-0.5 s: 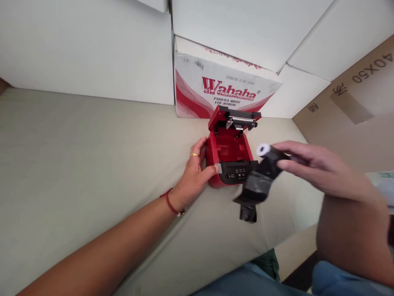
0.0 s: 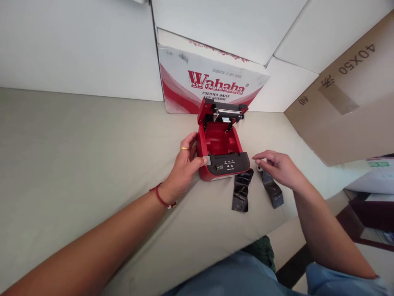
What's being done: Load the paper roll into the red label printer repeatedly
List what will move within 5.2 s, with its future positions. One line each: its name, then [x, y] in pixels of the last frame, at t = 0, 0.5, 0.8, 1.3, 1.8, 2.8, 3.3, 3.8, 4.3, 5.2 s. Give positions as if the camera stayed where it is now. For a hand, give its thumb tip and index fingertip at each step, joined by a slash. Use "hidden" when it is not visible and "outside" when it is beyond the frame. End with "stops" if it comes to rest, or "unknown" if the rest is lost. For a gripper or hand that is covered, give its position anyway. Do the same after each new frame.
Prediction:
black paper roll with white core: [244, 176] [273, 183] [226, 140] [218, 142] [217, 141] [219, 141] [219, 142] [218, 143] [218, 143] [274, 147]
left hand: [206, 158]/[198, 133] [208, 158]/[200, 134] [209, 170]/[208, 148] [222, 187]/[242, 171] [216, 181]/[236, 167] [218, 176]/[231, 172] [218, 179]/[231, 174] [204, 158]/[199, 132] [208, 161]/[192, 126] [209, 160]/[200, 131]
right hand: [255, 162]/[250, 161] [268, 183]/[257, 179] [231, 143]/[222, 137] [219, 140]/[213, 136] [243, 181]/[231, 172] [247, 87]/[229, 92] [241, 157]/[227, 148] [241, 181]/[228, 165] [244, 182]/[233, 165] [273, 155]/[259, 147]

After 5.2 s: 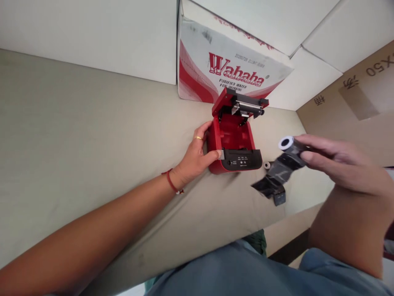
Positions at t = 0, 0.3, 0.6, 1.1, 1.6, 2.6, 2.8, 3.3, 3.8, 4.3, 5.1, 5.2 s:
red and black label printer: [235, 138] [233, 138] [233, 137] [232, 136] [231, 136] [227, 144] [220, 168] [230, 169] [232, 170] [232, 170] [233, 175] [230, 173]
black paper roll with white core: [271, 167] [271, 167] [274, 168] [297, 166] [231, 128] [228, 144] [228, 144] [230, 167] [224, 165] [224, 166] [224, 173] [224, 180]
black paper roll with white core: [293, 147] [260, 179] [285, 190] stops
left hand: [219, 152]/[212, 122] [218, 152]/[213, 122] [218, 151]/[215, 122] [220, 149]/[216, 122] [220, 148]/[216, 123] [214, 134]/[223, 130] [202, 154]/[213, 144] [219, 200]/[237, 194] [225, 214]/[244, 208] [226, 211]/[247, 213] [228, 210]/[238, 212] [227, 210]/[238, 213]
right hand: [289, 155]/[274, 145] [263, 174]/[255, 169] [270, 169]/[266, 163] [294, 174]/[276, 163] [234, 133]/[226, 126] [254, 144]/[233, 133] [255, 160]/[235, 145] [242, 207]/[232, 193] [243, 208]/[238, 199] [267, 189]/[262, 175] [267, 157]/[248, 146] [263, 170]/[246, 161]

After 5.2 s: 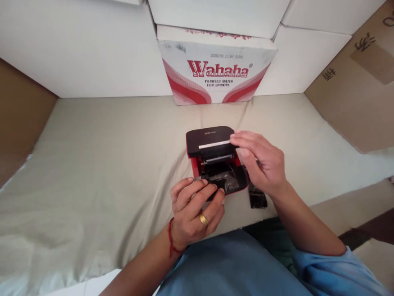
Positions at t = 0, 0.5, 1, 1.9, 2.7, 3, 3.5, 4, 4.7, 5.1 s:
black paper roll with white core: [214, 169] hidden hidden [214, 156] [268, 135] [244, 143] stops
black paper roll with white core: [256, 190] [256, 190] [256, 190] [256, 190] [256, 190] [256, 190] [256, 190] [262, 193] [212, 153] [207, 154]
left hand: [217, 195]/[225, 196] [205, 193]/[215, 185] [200, 180]/[178, 144] [202, 179]/[186, 146] [199, 179]/[191, 147] [200, 178]/[192, 147] [199, 179]/[192, 147] [197, 173]/[190, 149] [215, 194]/[223, 181] [217, 193]/[226, 184]
right hand: [240, 152]/[225, 147] [243, 167]/[228, 165] [236, 208]/[221, 196] [224, 155]/[215, 156] [263, 143]/[260, 139] [255, 137]/[251, 133] [271, 171]/[263, 164] [267, 196]/[256, 188] [221, 150]/[207, 141] [222, 152]/[211, 147]

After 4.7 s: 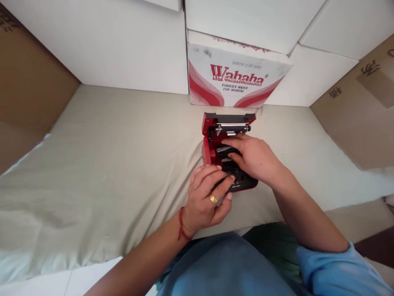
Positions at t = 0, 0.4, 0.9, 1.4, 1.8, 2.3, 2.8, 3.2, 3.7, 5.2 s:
left hand: [225, 191]/[236, 179] [226, 191]/[238, 182] [226, 190]/[237, 184] [227, 191]/[240, 182] [226, 192]/[240, 185] [226, 193]/[238, 187] [226, 193]/[236, 187] [226, 192]/[235, 187] [226, 192]/[237, 187] [227, 193]/[238, 188]
right hand: [232, 151]/[218, 141] [234, 152]/[223, 147] [231, 147]/[221, 142] [232, 146]/[222, 142] [233, 147]/[224, 143] [232, 153]/[228, 150] [232, 146]/[228, 142] [231, 150]/[227, 149] [245, 181]/[234, 178] [246, 176]/[233, 165]

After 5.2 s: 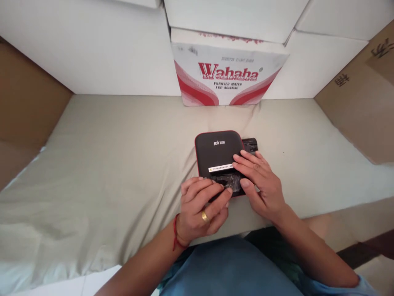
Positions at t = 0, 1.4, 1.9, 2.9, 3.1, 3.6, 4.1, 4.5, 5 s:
black paper roll with white core: [249, 145] [249, 145] [249, 145] [321, 181] [238, 164] [219, 155] [213, 160] [220, 160] [220, 158]
black paper roll with white core: hidden [216, 158] [271, 165] [280, 164] stops
left hand: [221, 201]/[232, 196] [204, 180]/[196, 147] [205, 180]/[196, 147] [201, 177]/[194, 151] [198, 178]/[186, 152] [218, 198]/[227, 182] [220, 200]/[231, 192] [219, 202]/[230, 198] [217, 199]/[231, 197]
right hand: [241, 182]/[227, 171] [225, 155]/[220, 156] [268, 174]/[256, 168] [260, 168]/[253, 153] [232, 164]/[225, 151] [220, 151]/[214, 149] [241, 197]/[223, 181] [245, 195]/[229, 187] [250, 115]/[237, 95]

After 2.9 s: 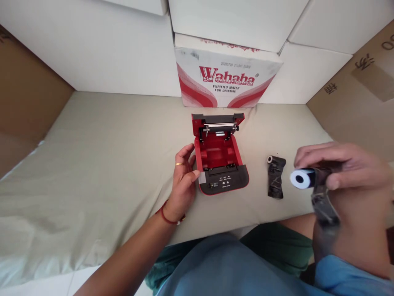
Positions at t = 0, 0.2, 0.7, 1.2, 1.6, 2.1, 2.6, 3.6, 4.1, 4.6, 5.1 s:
black paper roll with white core: [311, 177] [235, 160] [216, 152] [211, 155] [218, 155] [218, 154] hidden hidden [219, 156] stops
left hand: [199, 171]/[193, 147] [196, 172]/[185, 148] [215, 191]/[224, 174] [217, 194]/[227, 184] [216, 196]/[226, 191] [214, 193]/[227, 190] [215, 195]/[228, 193] [205, 179]/[183, 139] [205, 178]/[189, 139] [204, 177]/[195, 141] [203, 175]/[196, 142]
right hand: [255, 166]/[249, 151] [229, 161]/[222, 148] [218, 149]/[212, 147] [237, 191]/[220, 175] [240, 190]/[226, 180] [247, 113]/[235, 95] [241, 159]/[225, 161] [242, 194]/[229, 186] [245, 187]/[233, 186] [223, 152]/[219, 150] [228, 155]/[223, 154]

